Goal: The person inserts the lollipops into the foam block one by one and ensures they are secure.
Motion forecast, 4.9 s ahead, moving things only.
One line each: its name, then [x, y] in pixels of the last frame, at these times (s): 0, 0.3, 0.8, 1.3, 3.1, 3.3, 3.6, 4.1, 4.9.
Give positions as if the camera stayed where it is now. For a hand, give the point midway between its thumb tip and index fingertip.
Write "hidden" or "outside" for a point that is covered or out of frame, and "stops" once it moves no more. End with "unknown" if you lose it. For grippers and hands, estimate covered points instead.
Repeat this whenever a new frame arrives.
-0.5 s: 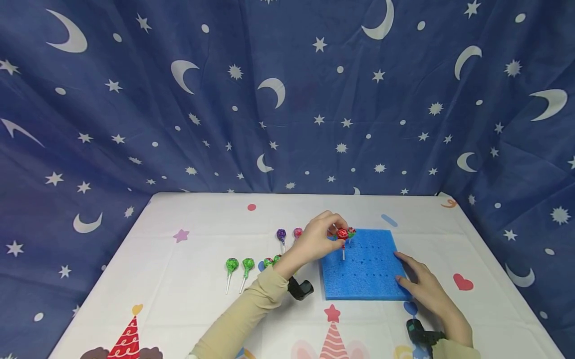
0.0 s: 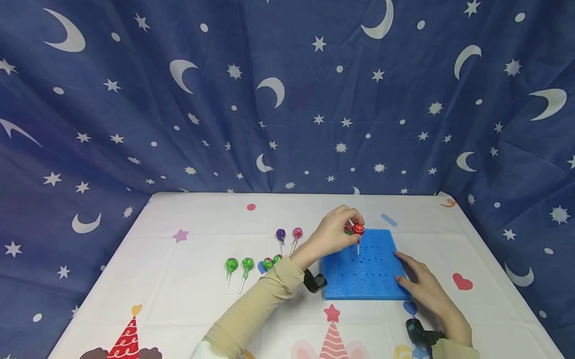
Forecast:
red lollipop: [358, 229] [365, 227] [370, 226] [373, 227] [371, 234] stops
left hand: [360, 231] [367, 229] [372, 228] [373, 228] [373, 235] [373, 236] [373, 238] [373, 238] [365, 233]

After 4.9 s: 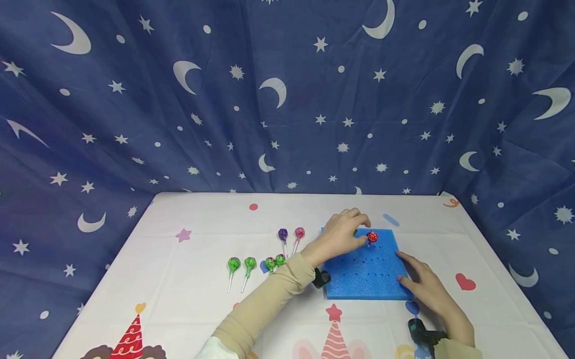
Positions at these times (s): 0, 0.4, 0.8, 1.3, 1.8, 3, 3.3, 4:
left hand: [367, 232] [354, 231] [332, 228] [305, 226] [290, 224] [285, 229] stops

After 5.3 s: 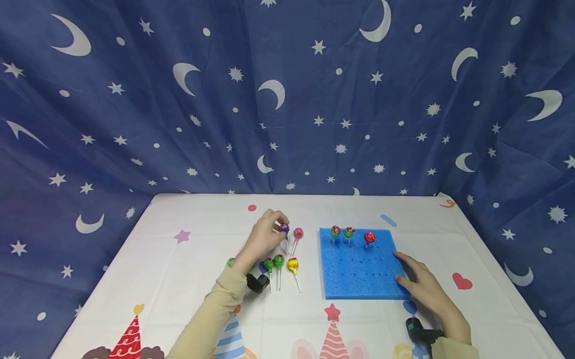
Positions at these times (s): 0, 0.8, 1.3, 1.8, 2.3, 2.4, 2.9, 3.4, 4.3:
purple lollipop: [284, 229] [295, 233] [311, 235] [327, 239] [348, 240] [352, 241] [372, 244] [384, 247] [386, 250]
left hand: [285, 229] [296, 232] [312, 235] [330, 240] [351, 241] [355, 241] [374, 245] [386, 248] [388, 251]

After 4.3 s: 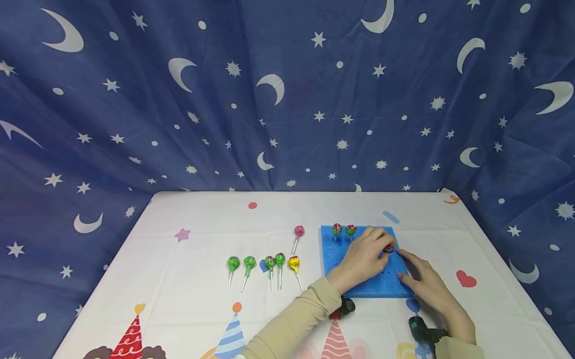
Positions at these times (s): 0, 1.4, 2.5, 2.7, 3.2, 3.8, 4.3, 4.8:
left hand: [390, 250] [366, 246] [324, 230] [317, 227] [308, 224] [304, 225] stops

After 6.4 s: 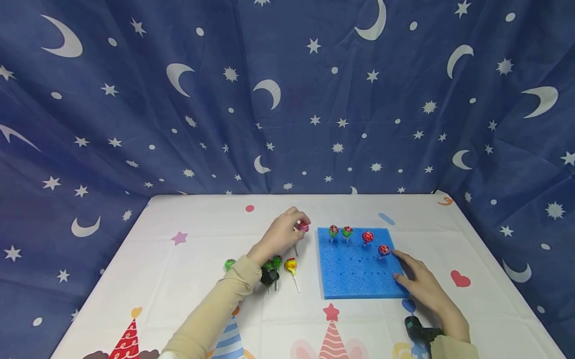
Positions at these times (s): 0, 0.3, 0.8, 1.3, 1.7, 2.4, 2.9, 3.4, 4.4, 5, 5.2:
pink lollipop: [305, 227] [309, 228] [324, 234] [341, 238] [354, 241] [366, 243] [368, 246] stops
left hand: [306, 228] [312, 229] [326, 234] [344, 238] [357, 241] [369, 245] [372, 247] [373, 250] [369, 250] [355, 250] [349, 250]

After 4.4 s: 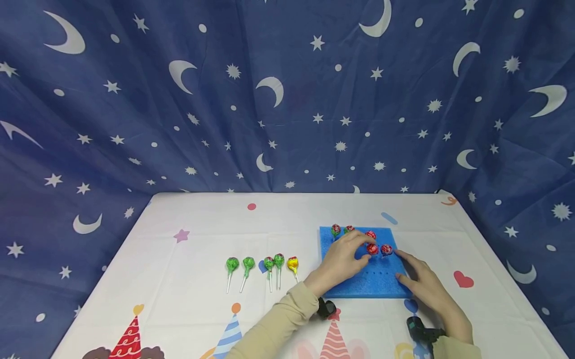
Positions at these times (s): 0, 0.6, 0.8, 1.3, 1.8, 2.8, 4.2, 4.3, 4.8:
left hand: [372, 249] [358, 250] [351, 249] [329, 251] [297, 254] [234, 254] [234, 261] [233, 261] [232, 255]

